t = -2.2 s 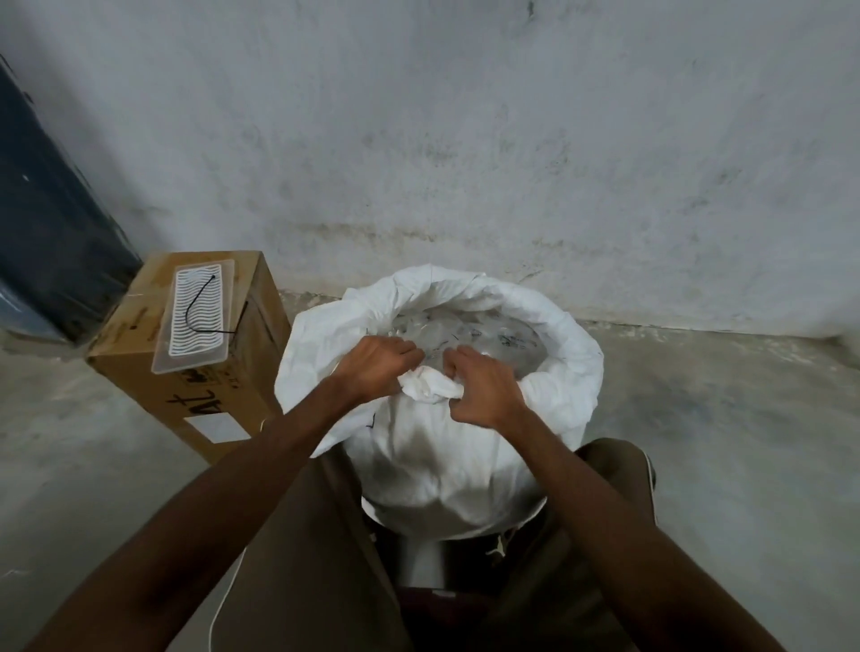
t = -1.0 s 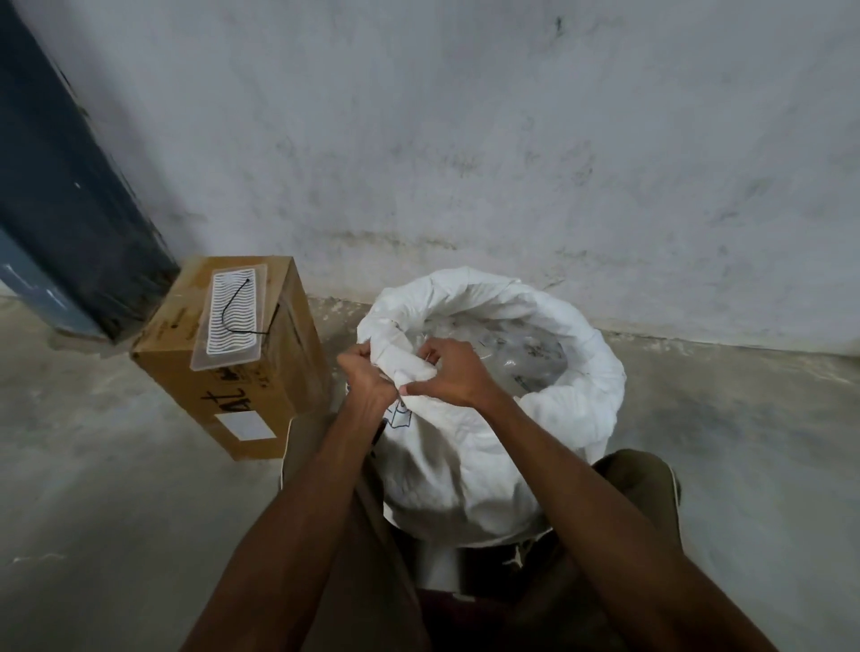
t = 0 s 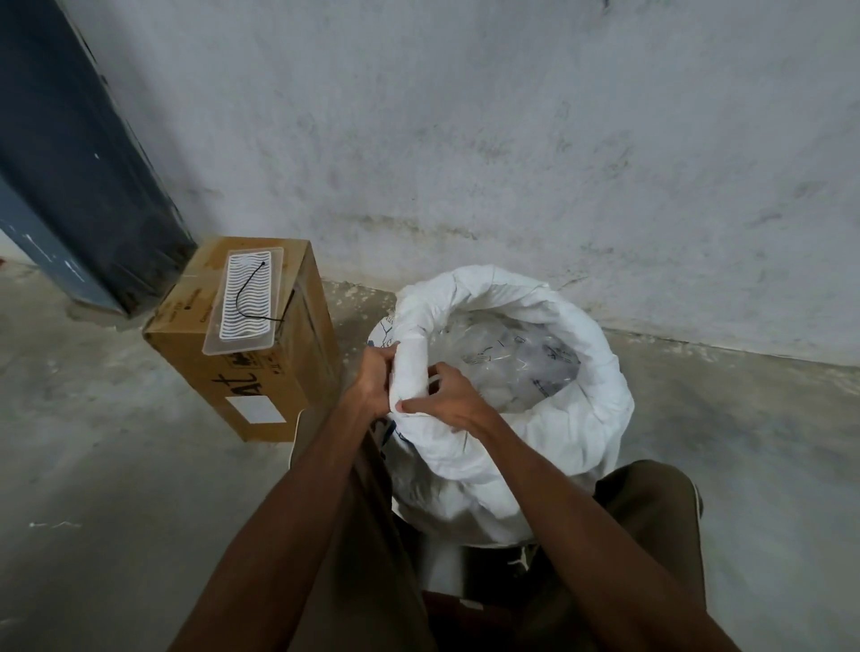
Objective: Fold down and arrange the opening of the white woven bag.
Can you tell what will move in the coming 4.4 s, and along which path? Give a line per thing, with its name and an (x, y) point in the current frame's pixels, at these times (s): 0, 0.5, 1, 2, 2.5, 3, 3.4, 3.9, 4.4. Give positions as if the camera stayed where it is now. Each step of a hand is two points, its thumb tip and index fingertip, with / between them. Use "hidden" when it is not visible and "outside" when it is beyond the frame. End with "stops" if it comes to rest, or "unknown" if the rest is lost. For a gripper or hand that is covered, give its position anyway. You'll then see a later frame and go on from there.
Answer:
white woven sack: (503, 403) (498, 400) (497, 396) (486, 400) (493, 405) (496, 406) (496, 407) (499, 414) (491, 416)
left hand: (400, 351)/(414, 358) (392, 344)/(380, 349) (389, 343)/(401, 338) (366, 323)/(373, 331) (428, 355)/(412, 304) (409, 352)/(408, 348) (447, 351)/(440, 307) (440, 351)/(435, 330) (471, 331)/(467, 315)
right hand: (395, 406)/(422, 379) (405, 404)/(411, 381) (437, 365)/(409, 314) (442, 342)/(419, 292) (449, 328)/(441, 324) (462, 335)/(453, 295) (469, 331)/(462, 330) (485, 343)/(491, 314) (484, 345)/(484, 328)

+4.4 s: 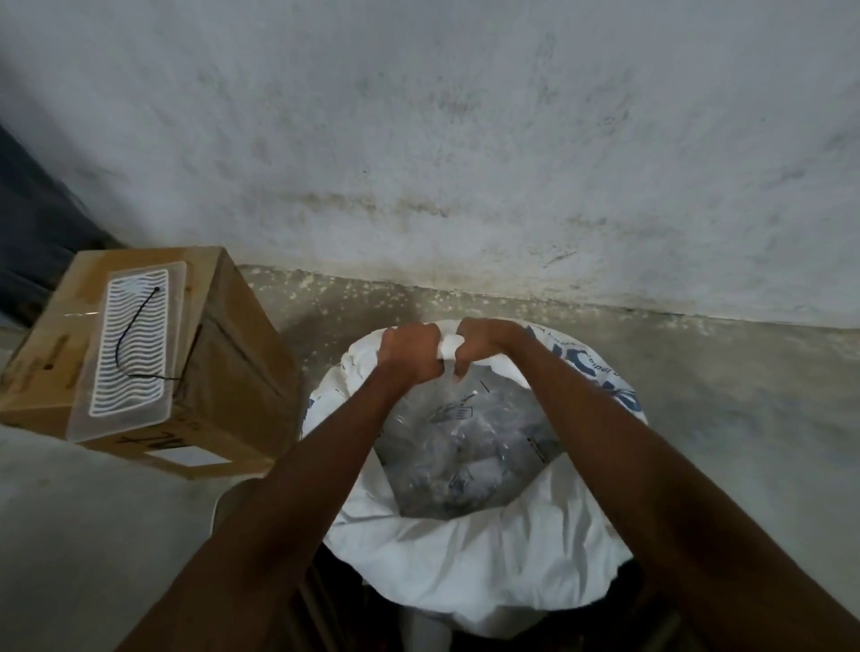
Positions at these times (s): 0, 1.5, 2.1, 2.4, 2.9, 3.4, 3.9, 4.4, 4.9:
white woven sack: (470, 470) (479, 469) (469, 459) (464, 466) (463, 458) (466, 487) (470, 543) (466, 546) (467, 555)
left hand: (440, 360)/(434, 336) (547, 357)/(547, 343) (549, 376)/(557, 336) (565, 400)/(585, 371) (571, 390)/(573, 363) (541, 523)/(563, 481) (555, 544)/(560, 543) (504, 579)/(501, 535) (496, 601)/(512, 573)
right hand: (458, 381)/(457, 351) (571, 378)/(570, 382) (577, 393)/(585, 382) (586, 395)/(575, 395) (595, 429)/(611, 430) (612, 428)/(596, 430) (573, 479)/(561, 481) (566, 511)/(560, 508) (546, 583)/(543, 535)

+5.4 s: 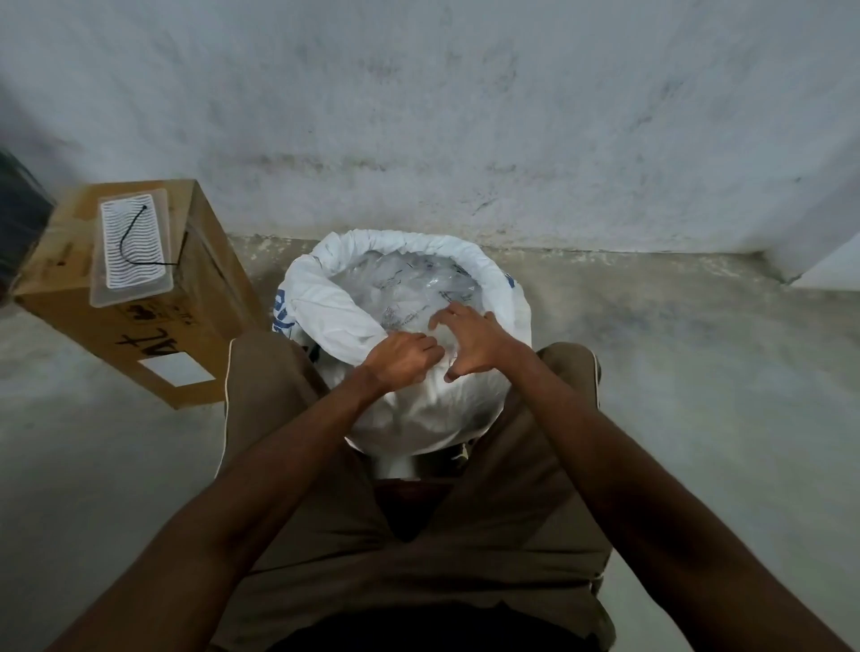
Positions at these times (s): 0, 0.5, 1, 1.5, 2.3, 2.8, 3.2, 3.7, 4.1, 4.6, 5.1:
white woven sack: (407, 340) (405, 338) (402, 331) (401, 323) stops
left hand: (412, 367)/(420, 365) (372, 371)/(376, 351) (357, 391)/(382, 354) (350, 339)/(346, 354) (319, 320)/(311, 327) (293, 315)/(303, 339) (313, 304)/(297, 310) (320, 299)/(285, 277) (296, 304)/(279, 276) (331, 289)/(299, 263) (337, 258)/(357, 248)
right hand: (444, 379)/(435, 332) (449, 391)/(439, 360) (419, 384)/(426, 371) (380, 382)/(393, 350) (384, 383)/(381, 363) (351, 385)/(353, 369) (366, 379)/(349, 356) (362, 334)/(369, 338) (382, 307)/(379, 303) (398, 287)/(389, 279) (455, 258)/(429, 243)

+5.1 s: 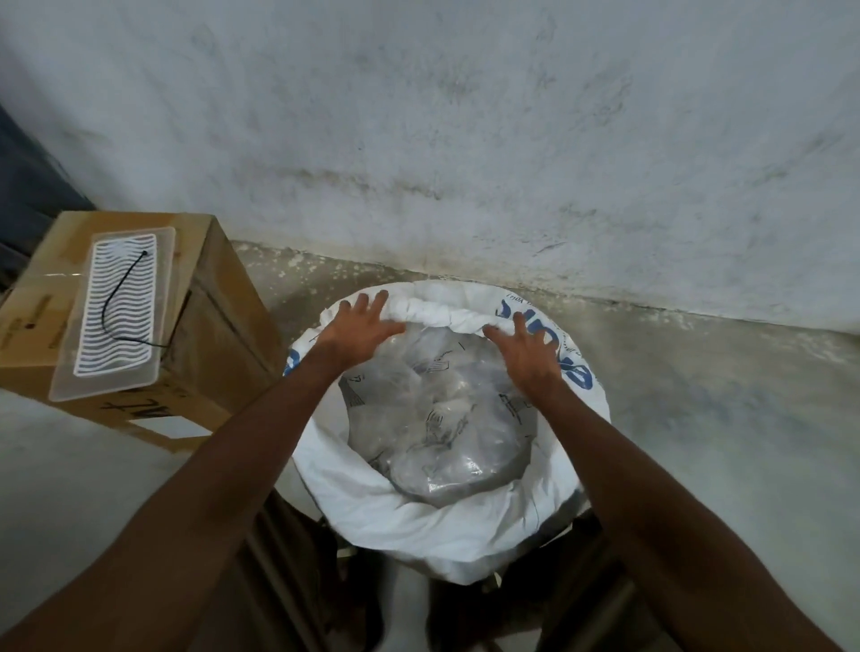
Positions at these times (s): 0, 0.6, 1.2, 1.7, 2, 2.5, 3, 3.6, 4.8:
white woven sack: (443, 428) (443, 412) (443, 431) (442, 433) (450, 433) (448, 459) (449, 486) (447, 496) (450, 487)
left hand: (371, 334)/(397, 320) (344, 304)/(353, 298) (366, 299)/(380, 293) (374, 300)/(352, 312) (350, 336)/(314, 342) (361, 428)/(293, 406) (402, 519)/(387, 446) (415, 584)/(431, 574) (426, 524)/(431, 518)
right hand: (519, 350)/(488, 325) (524, 331)/(496, 292) (524, 313)/(521, 321) (531, 310)/(542, 345) (543, 371)/(589, 380) (536, 439)/(591, 469) (497, 512)/(520, 450) (476, 601)/(472, 550) (484, 512)/(484, 506)

